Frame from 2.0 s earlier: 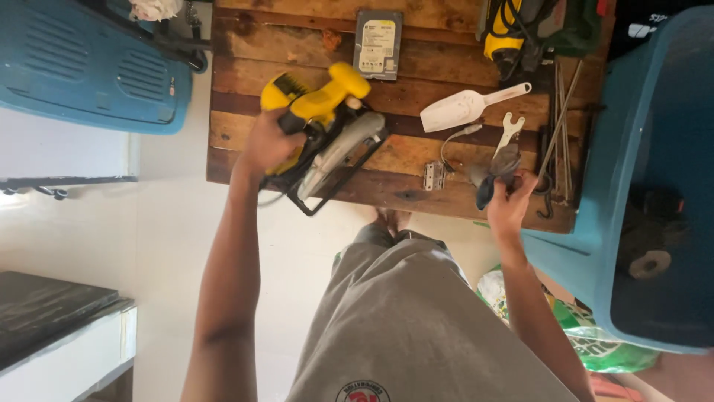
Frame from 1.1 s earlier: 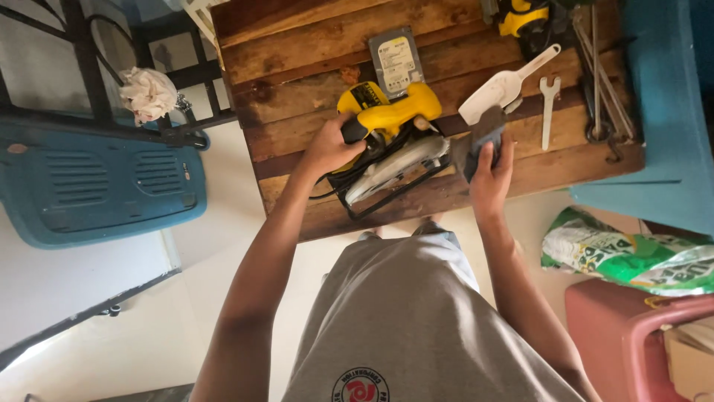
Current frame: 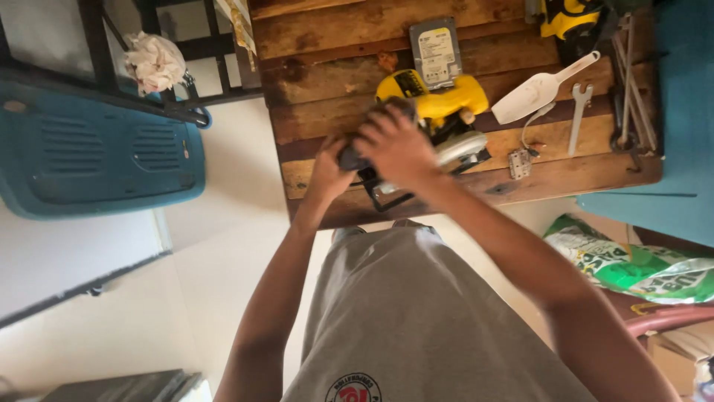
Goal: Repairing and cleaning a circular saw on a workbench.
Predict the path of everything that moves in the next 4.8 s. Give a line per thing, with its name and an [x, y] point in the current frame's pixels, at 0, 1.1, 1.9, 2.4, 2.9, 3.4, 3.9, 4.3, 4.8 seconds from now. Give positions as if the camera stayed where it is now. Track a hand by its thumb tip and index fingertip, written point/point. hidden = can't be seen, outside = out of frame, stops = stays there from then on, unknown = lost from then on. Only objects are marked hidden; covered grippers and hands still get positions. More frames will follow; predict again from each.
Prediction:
yellow circular saw: [424, 132] [392, 122] [367, 125] [367, 123] [371, 122] [392, 120] [391, 117] [393, 119] [411, 124]
gray cleaning rag: [377, 128] [467, 175] [413, 130] [405, 85] [443, 108] [438, 138] [435, 150] [424, 173] [475, 177]
left hand: [365, 158]/[357, 145] [369, 105]/[364, 98] [341, 114]/[333, 110] [345, 111]/[337, 106] [347, 111]/[339, 112] [368, 107]/[357, 103] [372, 105]/[361, 101] [374, 107]/[364, 103] [414, 140]/[397, 119]
right hand: [375, 151]/[363, 138] [479, 174]/[481, 168] [420, 143]/[421, 119] [412, 121]/[407, 101] [437, 136]/[442, 117] [440, 168]/[447, 144] [429, 173]/[444, 158] [423, 187]/[428, 177] [489, 172]/[481, 166]

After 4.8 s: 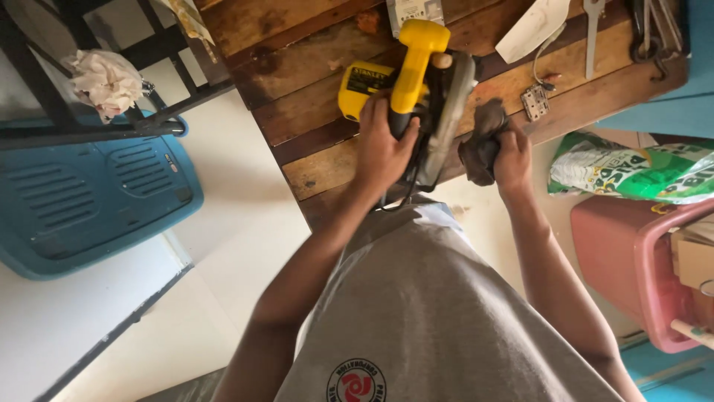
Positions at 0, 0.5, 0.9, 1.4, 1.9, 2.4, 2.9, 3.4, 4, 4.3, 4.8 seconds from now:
yellow circular saw: [411, 103] [410, 112] [403, 120] [408, 134] [391, 123] [413, 133] [412, 133] [411, 141] [407, 142] [427, 127] [419, 131]
gray cleaning rag: [483, 143] [490, 90] [418, 83] [430, 90] [474, 127] [481, 154] [480, 142] [359, 66] [385, 63] [353, 199] [455, 96]
left hand: [418, 119]/[394, 100] [360, 140]/[364, 143] [373, 140]/[400, 149] [390, 146]/[402, 144] [387, 147]/[368, 148] [418, 173]/[386, 154] [420, 174]/[385, 155] [410, 173]/[390, 159] [419, 174]/[397, 161] [427, 175]/[415, 174] [427, 174]/[409, 166]
right hand: [497, 135]/[487, 130] [471, 89]/[501, 63] [388, 100]/[437, 59] [412, 110]/[417, 91] [458, 138]/[452, 115] [470, 156]/[469, 131] [467, 141]/[468, 129] [366, 74]/[360, 50] [377, 109]/[376, 106] [371, 190]/[365, 191] [437, 84]/[440, 79]

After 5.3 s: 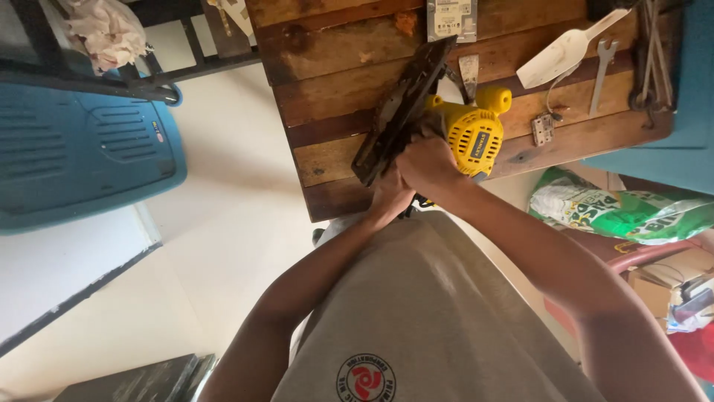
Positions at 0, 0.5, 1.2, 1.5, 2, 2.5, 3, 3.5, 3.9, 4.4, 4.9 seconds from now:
yellow circular saw: [441, 123] [456, 120] [476, 134] [462, 128] [466, 123] [474, 118] [445, 127] [485, 117] [427, 121] [403, 125] [399, 131]
gray cleaning rag: [424, 132] [411, 179] [465, 70] [407, 141] [453, 173] [441, 177] [465, 123] [445, 78] [355, 158] [322, 145] [368, 115]
left hand: [420, 172]/[415, 170] [405, 185]/[392, 167] [433, 122]/[419, 115] [385, 186]/[375, 189] [456, 182]/[464, 171] [450, 190]/[447, 176] [449, 121]/[436, 111] [474, 90]/[450, 58] [338, 126]/[337, 111] [317, 149]/[324, 141] [365, 110]/[370, 97]
right hand: [416, 172]/[420, 167] [444, 182]/[444, 173] [477, 169]/[478, 159] [472, 166]/[476, 164] [484, 170]/[482, 158] [494, 167]/[496, 159] [466, 161]/[455, 158] [498, 149]/[493, 140] [458, 127]/[463, 117] [386, 153]/[402, 136] [377, 186]/[389, 159]

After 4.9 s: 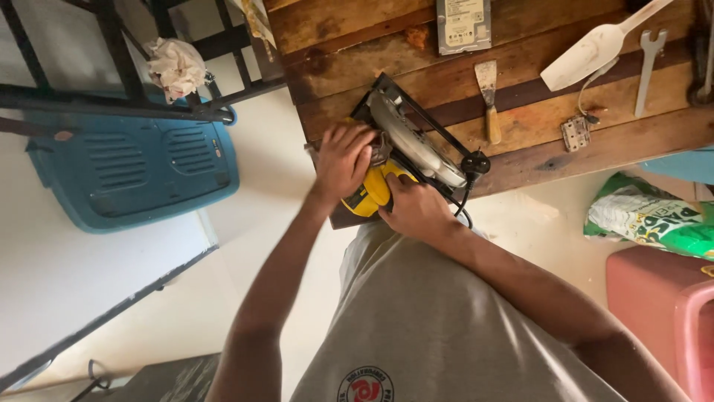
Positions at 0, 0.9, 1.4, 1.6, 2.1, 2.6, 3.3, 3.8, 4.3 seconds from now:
yellow circular saw: [402, 156] [393, 153] [393, 166] [391, 165] [381, 164] [372, 156] [366, 156] [369, 155] [379, 157]
gray cleaning rag: [368, 145] [436, 124] [367, 109] [371, 119] [372, 95] [391, 79] [379, 57] [443, 136] [527, 135]
left hand: [364, 141]/[369, 128] [401, 161]/[386, 124] [400, 196]/[381, 159] [396, 189]/[377, 165] [392, 190]/[375, 174] [393, 195]/[371, 169] [393, 198]/[373, 169] [388, 192]/[372, 172] [390, 186]/[370, 161]
right hand: [382, 210]/[393, 184] [433, 147]/[438, 142] [367, 128]/[353, 109] [378, 143]/[366, 128] [383, 96]/[361, 84] [394, 78]/[406, 76] [384, 39]/[396, 39] [426, 131]/[458, 137] [540, 111]/[540, 113]

